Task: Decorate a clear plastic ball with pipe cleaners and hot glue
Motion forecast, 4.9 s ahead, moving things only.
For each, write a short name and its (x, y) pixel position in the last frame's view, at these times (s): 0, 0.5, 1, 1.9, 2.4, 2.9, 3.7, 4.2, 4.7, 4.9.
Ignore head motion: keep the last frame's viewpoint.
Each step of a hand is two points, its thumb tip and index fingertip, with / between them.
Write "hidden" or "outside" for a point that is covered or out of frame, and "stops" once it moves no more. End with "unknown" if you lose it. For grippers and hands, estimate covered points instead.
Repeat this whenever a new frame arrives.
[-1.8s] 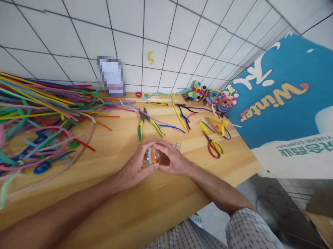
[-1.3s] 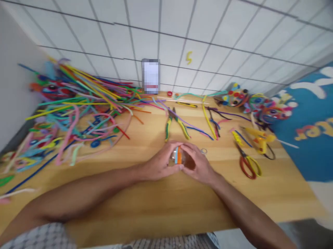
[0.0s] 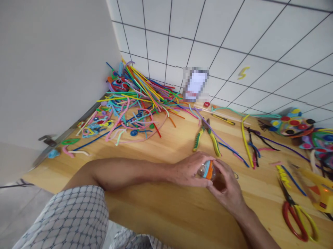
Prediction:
clear plastic ball with orange and blue stripes: (208, 169) (208, 170) (207, 167) (213, 153) (210, 147) stops
pink pipe cleaner: (121, 116) (121, 116) (121, 116) (121, 116) (121, 116) (123, 112) (122, 104) (188, 137) (187, 134) (185, 135)
left hand: (212, 187)/(218, 162) (212, 187)/(217, 162) (209, 185)/(214, 153) (172, 149)/(173, 142) (125, 116)/(122, 119) (127, 118)/(119, 120) (134, 94)/(126, 104) (205, 122)/(183, 128) (202, 108)/(182, 118) (198, 106)/(180, 117)
right hand: (207, 177)/(211, 160) (206, 177)/(212, 160) (205, 175)/(211, 158) (206, 157)/(214, 142) (206, 154)/(214, 141) (206, 152)/(215, 140) (218, 157)/(229, 144) (185, 171)/(188, 155) (189, 165)/(184, 167) (189, 173)/(183, 168)

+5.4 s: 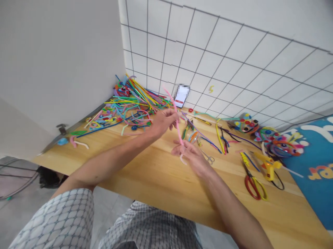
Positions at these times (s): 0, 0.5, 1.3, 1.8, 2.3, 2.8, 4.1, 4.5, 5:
pink pipe cleaner: (177, 123) (213, 116) (197, 127) (202, 131) stops
pink pipe cleaner: hidden hidden (143, 114) (157, 123) (173, 114) (224, 108) (212, 131) stops
left hand: (185, 112)/(177, 121) (160, 127)/(158, 131) (141, 116)/(141, 120) (150, 127)/(152, 129) (144, 125)/(145, 128) (135, 116)/(138, 119) (139, 119)/(140, 119) (124, 109)/(128, 110) (114, 109)/(118, 110)
right hand: (177, 145)/(173, 144) (212, 132)/(209, 134) (198, 132)/(198, 130) (154, 120)/(156, 122) (166, 114)/(167, 119) (220, 119)/(219, 118) (168, 135)/(166, 132) (161, 149)/(156, 149) (158, 151)/(155, 152)

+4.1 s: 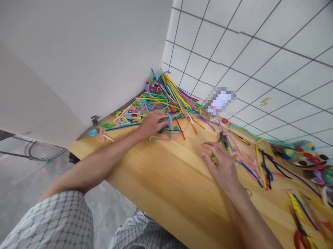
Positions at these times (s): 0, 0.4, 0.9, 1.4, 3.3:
left hand: (169, 122)/(168, 121) (154, 107)/(158, 109) (143, 105)/(146, 106) (154, 96)/(153, 99) (166, 79)/(162, 83)
right hand: (202, 151)/(200, 146) (188, 164)/(182, 162) (185, 165)/(181, 166) (184, 165)/(181, 166) (180, 164)/(177, 165)

